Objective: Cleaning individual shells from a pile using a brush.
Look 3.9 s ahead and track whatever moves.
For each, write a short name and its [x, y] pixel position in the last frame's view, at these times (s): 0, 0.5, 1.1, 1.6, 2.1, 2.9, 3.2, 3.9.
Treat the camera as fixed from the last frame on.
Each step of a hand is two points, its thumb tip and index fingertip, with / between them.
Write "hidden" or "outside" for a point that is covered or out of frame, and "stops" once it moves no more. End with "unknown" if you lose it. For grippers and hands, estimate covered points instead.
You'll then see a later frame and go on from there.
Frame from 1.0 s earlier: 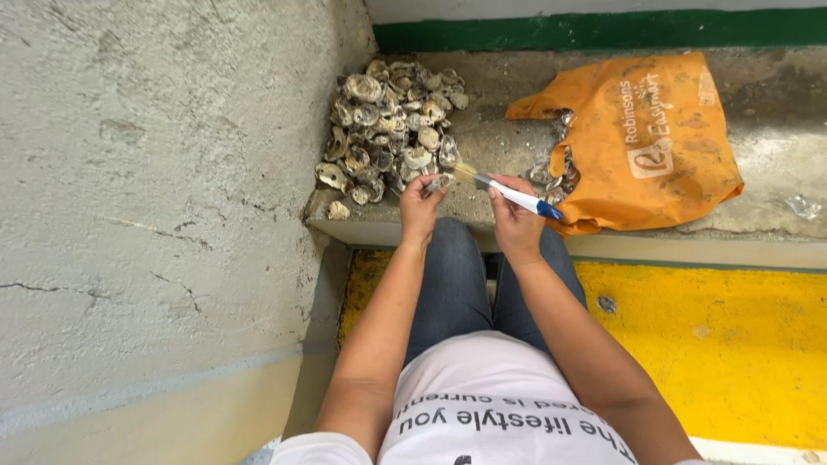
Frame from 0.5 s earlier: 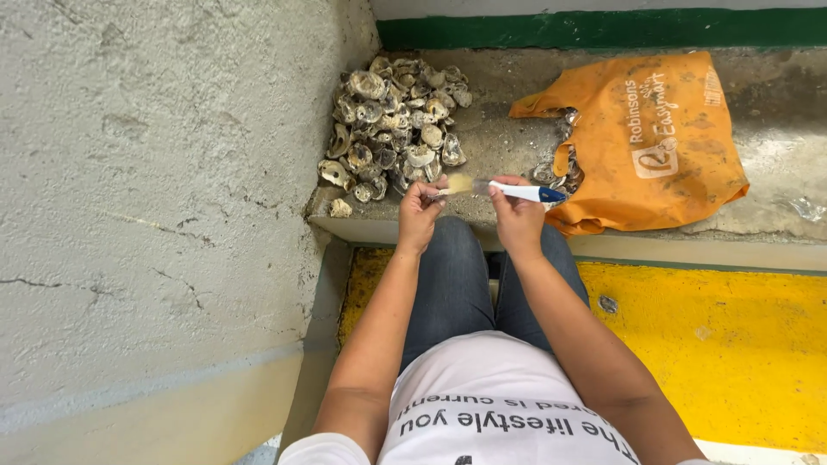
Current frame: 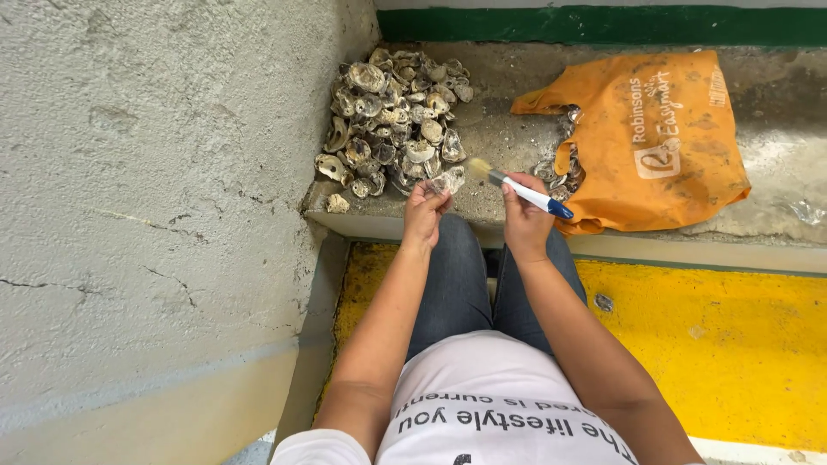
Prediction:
paintbrush with white and blue handle: [521, 190] [504, 194] [501, 196] [523, 189] [499, 199] [518, 190] [518, 188] [514, 194]
right hand: [504, 186]/[508, 176] [489, 193]/[491, 184] [485, 196]/[488, 187] [508, 186]/[511, 174] [483, 200]/[483, 189] [502, 187]/[506, 179] stops

